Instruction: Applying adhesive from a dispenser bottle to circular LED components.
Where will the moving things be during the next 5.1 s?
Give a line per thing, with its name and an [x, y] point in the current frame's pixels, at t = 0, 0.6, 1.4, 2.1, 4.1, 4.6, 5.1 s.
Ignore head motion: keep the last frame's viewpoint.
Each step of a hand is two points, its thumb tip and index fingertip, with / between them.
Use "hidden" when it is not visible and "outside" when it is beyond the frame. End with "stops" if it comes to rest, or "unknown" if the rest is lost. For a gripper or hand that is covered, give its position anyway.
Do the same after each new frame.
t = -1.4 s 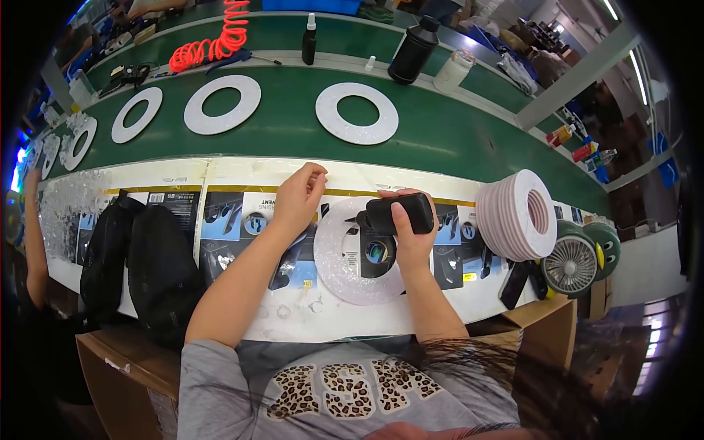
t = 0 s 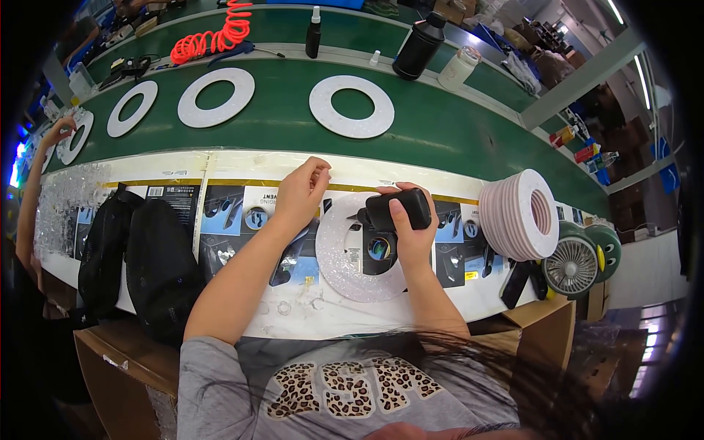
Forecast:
black glue dispenser bottle: [395, 211] [399, 211] [401, 208] [414, 195] [379, 211] [378, 211] [390, 208]
right hand: [391, 202]/[397, 186] [399, 201]/[404, 186] [403, 196]/[406, 181] [437, 180]/[420, 172] [380, 209]/[381, 196] [377, 208]/[379, 196] [394, 204]/[392, 192]

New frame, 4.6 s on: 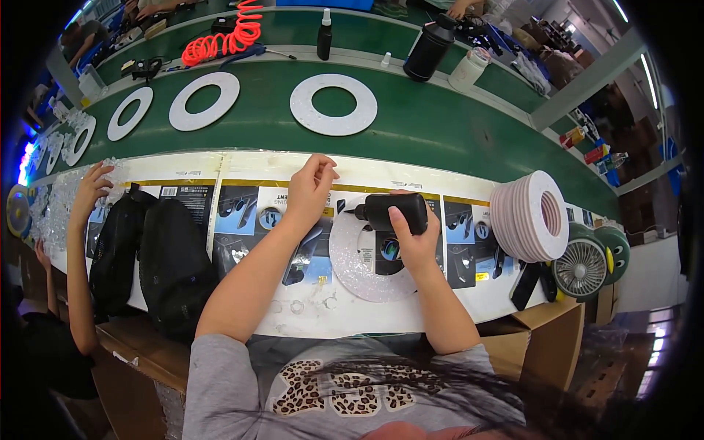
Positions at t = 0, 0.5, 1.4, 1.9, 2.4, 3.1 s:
right hand: [391, 210]/[393, 198] [407, 206]/[406, 194] [387, 220]/[383, 209] [385, 221]/[381, 210] [385, 219]/[382, 207] [396, 215]/[392, 208]

